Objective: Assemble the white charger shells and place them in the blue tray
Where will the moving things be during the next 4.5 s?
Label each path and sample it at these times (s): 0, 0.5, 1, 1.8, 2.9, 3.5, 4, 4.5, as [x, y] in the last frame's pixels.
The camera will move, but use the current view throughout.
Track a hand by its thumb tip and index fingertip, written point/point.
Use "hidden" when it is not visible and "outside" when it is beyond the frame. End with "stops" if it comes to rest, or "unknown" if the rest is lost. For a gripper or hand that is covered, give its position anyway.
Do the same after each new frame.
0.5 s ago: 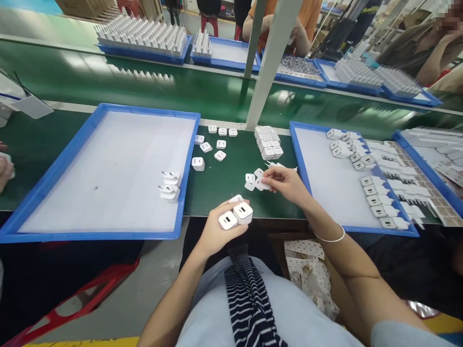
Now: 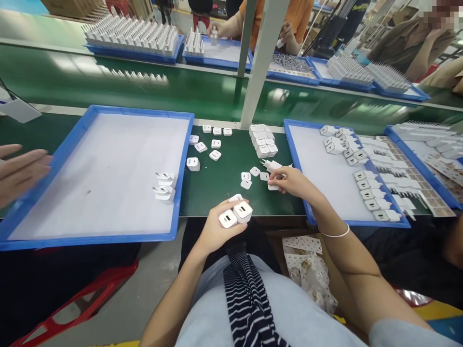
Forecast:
pair of white USB charger bodies: [235, 216] [238, 221] [236, 235] [240, 236] [243, 240] [241, 250] [241, 242] [250, 245]
white square charger cap: [236, 198] [237, 200] [237, 207] [240, 208] [244, 214] [248, 222] [262, 207] [236, 248]
white square charger cap: [273, 184] [273, 206] [250, 229] [253, 230] [255, 235] [254, 247] [253, 238] [264, 243]
left hand: [248, 226]/[248, 207] [249, 232]/[253, 209] [247, 242]/[256, 216] [248, 243]/[260, 223] [249, 250]/[261, 228] [252, 270]/[263, 241] [253, 258]/[263, 231] [256, 255]/[266, 230]
right hand: [268, 183]/[270, 185] [275, 205]/[270, 201] [254, 229]/[246, 229] [253, 232]/[250, 228] [253, 237]/[258, 217] [248, 224]/[248, 222] [258, 209]/[261, 211] [236, 245]/[236, 245]

